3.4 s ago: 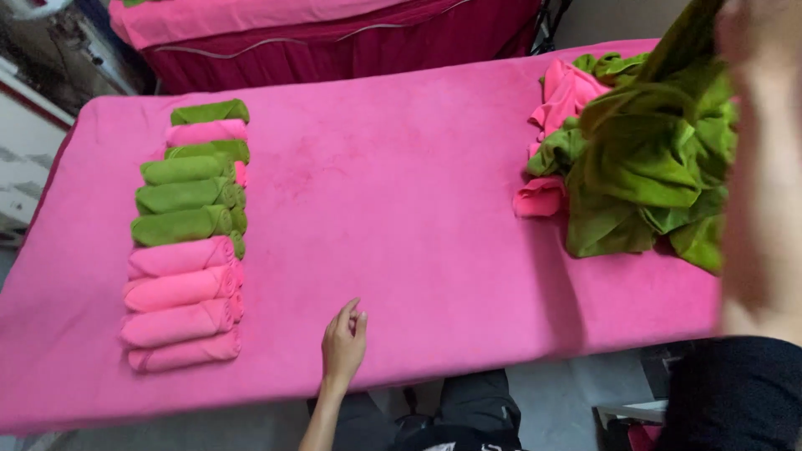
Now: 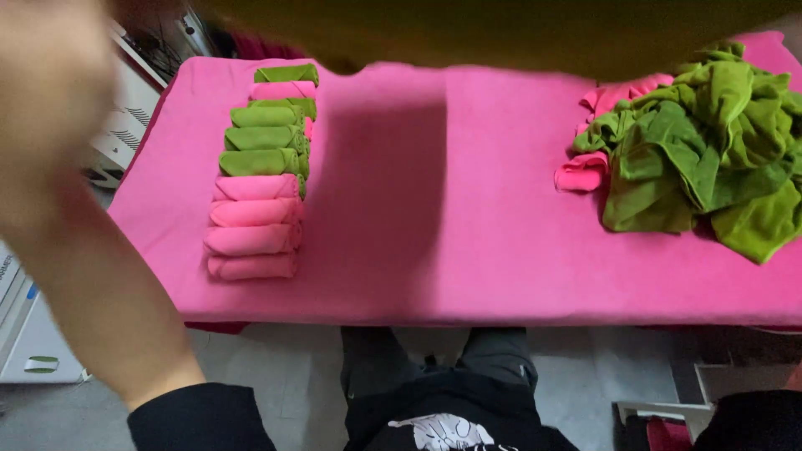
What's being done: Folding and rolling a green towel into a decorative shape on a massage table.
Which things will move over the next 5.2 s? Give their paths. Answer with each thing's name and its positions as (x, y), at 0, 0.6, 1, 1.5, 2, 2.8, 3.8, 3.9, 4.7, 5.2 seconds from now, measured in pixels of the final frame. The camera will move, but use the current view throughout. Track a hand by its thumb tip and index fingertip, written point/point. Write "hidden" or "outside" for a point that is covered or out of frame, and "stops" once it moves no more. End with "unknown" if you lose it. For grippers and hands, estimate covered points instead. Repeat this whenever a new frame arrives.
green towel: (464, 31) (438, 244) (437, 228) (440, 207) (441, 206) (439, 201) (435, 195) (434, 189) (458, 98) (471, 147)
left hand: (134, 21)/(188, 20) (349, 364)/(349, 378) (369, 287)/(377, 288) (402, 148)/(403, 149) (397, 142)/(395, 140) (391, 149)/(397, 141) (383, 137)/(380, 137) (372, 125)/(370, 124) (323, 34)/(316, 25) (304, 49)/(302, 56)
right hand: (708, 114)/(686, 122) (520, 376)/(531, 379) (524, 295)/(521, 294) (481, 140)/(484, 134) (478, 134)/(480, 128) (482, 135)/(480, 125) (494, 123)/(495, 112) (502, 116)/(506, 103) (634, 36)/(654, 25) (667, 53)/(695, 37)

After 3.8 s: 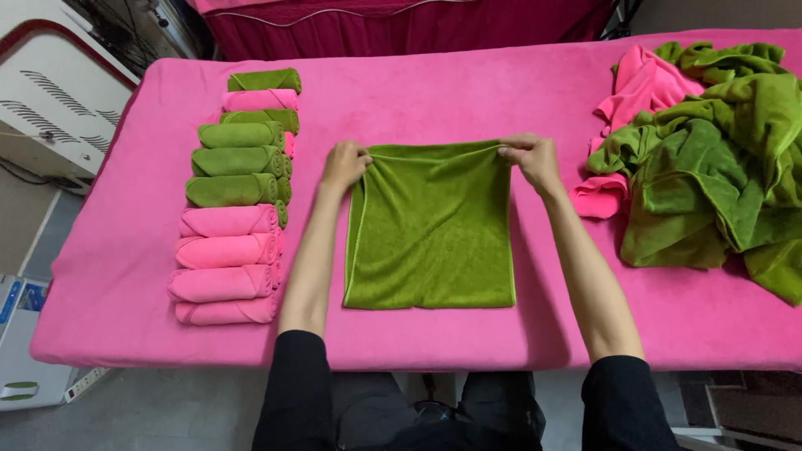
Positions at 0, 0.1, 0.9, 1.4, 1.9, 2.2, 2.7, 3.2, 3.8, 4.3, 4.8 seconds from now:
green towel: (431, 227) (430, 224) (459, 160) (477, 227) (480, 238) (448, 237) (443, 243) (440, 228) (446, 232) (442, 244) (443, 243)
left hand: (372, 162)/(368, 162) (358, 154)/(356, 152) (263, 117)/(251, 106) (227, 157)/(228, 161) (286, 186)/(285, 185) (349, 152)/(348, 149) (365, 181)/(354, 170) (372, 313)/(372, 296) (345, 319)/(367, 313) (364, 328)/(368, 316) (435, 309)/(430, 282)
right hand: (499, 152)/(500, 138) (509, 147)/(513, 132) (706, 99)/(741, 91) (758, 131)/outside (715, 163)/(742, 168) (551, 147)/(558, 140) (497, 164)/(514, 147) (527, 300)/(533, 281) (543, 303)/(546, 295) (532, 319)/(534, 307) (442, 313)/(446, 287)

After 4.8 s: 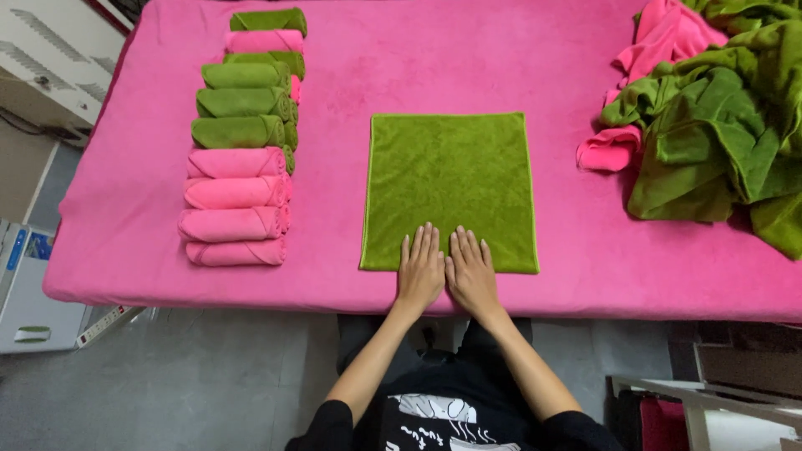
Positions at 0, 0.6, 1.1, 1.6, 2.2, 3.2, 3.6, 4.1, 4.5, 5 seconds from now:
left hand: (440, 254)/(436, 228) (384, 260)/(377, 238) (362, 276)/(368, 267) (348, 272)/(364, 267) (349, 275)/(362, 272) (433, 214)/(426, 194) (396, 190)/(382, 172) (436, 173)/(432, 154) (392, 155)/(382, 136) (423, 135)/(423, 121)
right hand: (447, 257)/(451, 233) (495, 263)/(508, 236) (534, 278)/(526, 264) (546, 270)/(530, 270) (542, 267)/(527, 270) (456, 217)/(457, 197) (491, 190)/(495, 173) (439, 173)/(443, 155) (485, 151)/(489, 135) (458, 138)/(459, 122)

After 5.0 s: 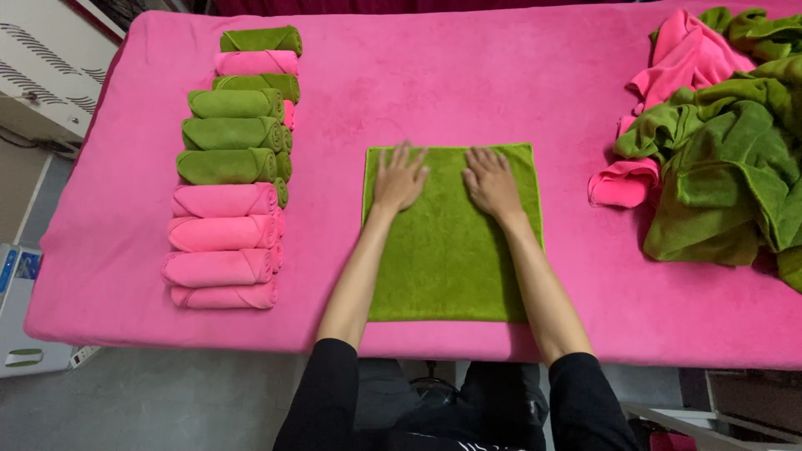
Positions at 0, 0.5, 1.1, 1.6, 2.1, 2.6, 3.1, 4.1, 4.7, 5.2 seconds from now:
left hand: (426, 164)/(426, 147) (396, 152)/(382, 138) (393, 170)/(384, 163) (392, 169)/(395, 143) (396, 147)/(397, 159) (403, 152)/(405, 157) (408, 153)/(409, 155) (413, 151)/(414, 165) (419, 150)/(420, 165) (416, 156)/(418, 163)
right hand: (464, 168)/(465, 150) (484, 158)/(491, 142) (485, 157)/(492, 140) (484, 157)/(492, 140) (456, 165)/(457, 156) (414, 183)/(407, 181) (443, 156)/(438, 156) (424, 176)/(415, 176) (443, 165)/(435, 165) (376, 236)/(364, 236)

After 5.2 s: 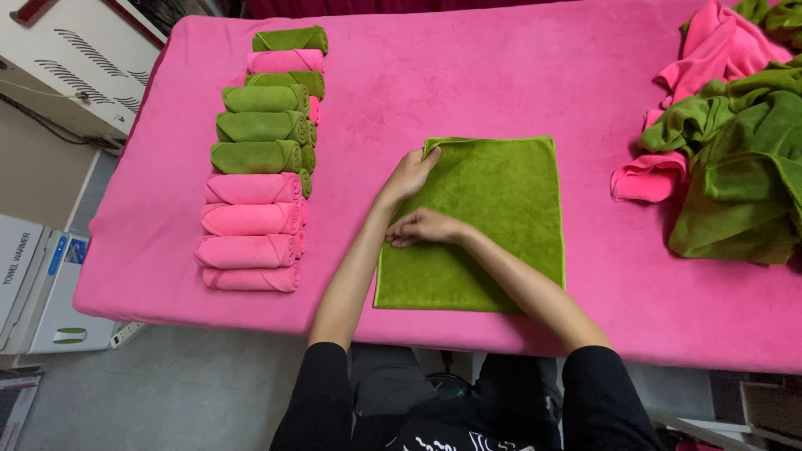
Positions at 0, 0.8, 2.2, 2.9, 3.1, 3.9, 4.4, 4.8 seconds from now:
green towel: (474, 225) (472, 227) (481, 239) stops
left hand: (438, 155)/(441, 162) (444, 149)/(445, 165) (479, 226)/(487, 193) (489, 244)/(495, 211) (505, 247)/(497, 211) (437, 226)/(426, 204) (402, 249)/(405, 235) (393, 248)/(397, 239)
right hand: (397, 232)/(386, 232) (464, 173)/(455, 170) (501, 137)/(503, 129) (495, 152)/(489, 143) (486, 156)/(480, 143) (466, 181)/(460, 159) (464, 181)/(456, 163) (495, 153)/(502, 139)

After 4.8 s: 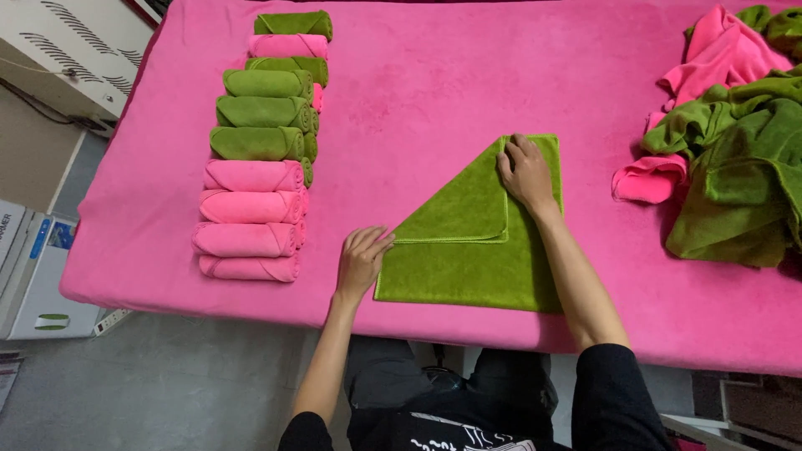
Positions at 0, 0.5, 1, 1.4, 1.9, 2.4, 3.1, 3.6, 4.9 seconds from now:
green towel: (481, 234) (481, 231) (479, 230) (479, 230) (479, 231) (480, 230) (480, 229) (488, 236) (496, 245)
left hand: (391, 246)/(396, 236) (388, 242)/(392, 238) (385, 241)/(390, 237) (384, 240)/(389, 237) (384, 240)/(388, 235) (384, 240)/(388, 235) (385, 239)/(390, 234) (526, 316)/(528, 303) (576, 299)/(581, 283)
right hand: (497, 152)/(504, 138) (497, 149)/(499, 136) (495, 149)/(499, 136) (496, 147)/(498, 134) (424, 220)/(412, 198) (485, 155)/(489, 133) (499, 143)/(500, 130) (642, 203)/(624, 188) (602, 299)/(570, 263)

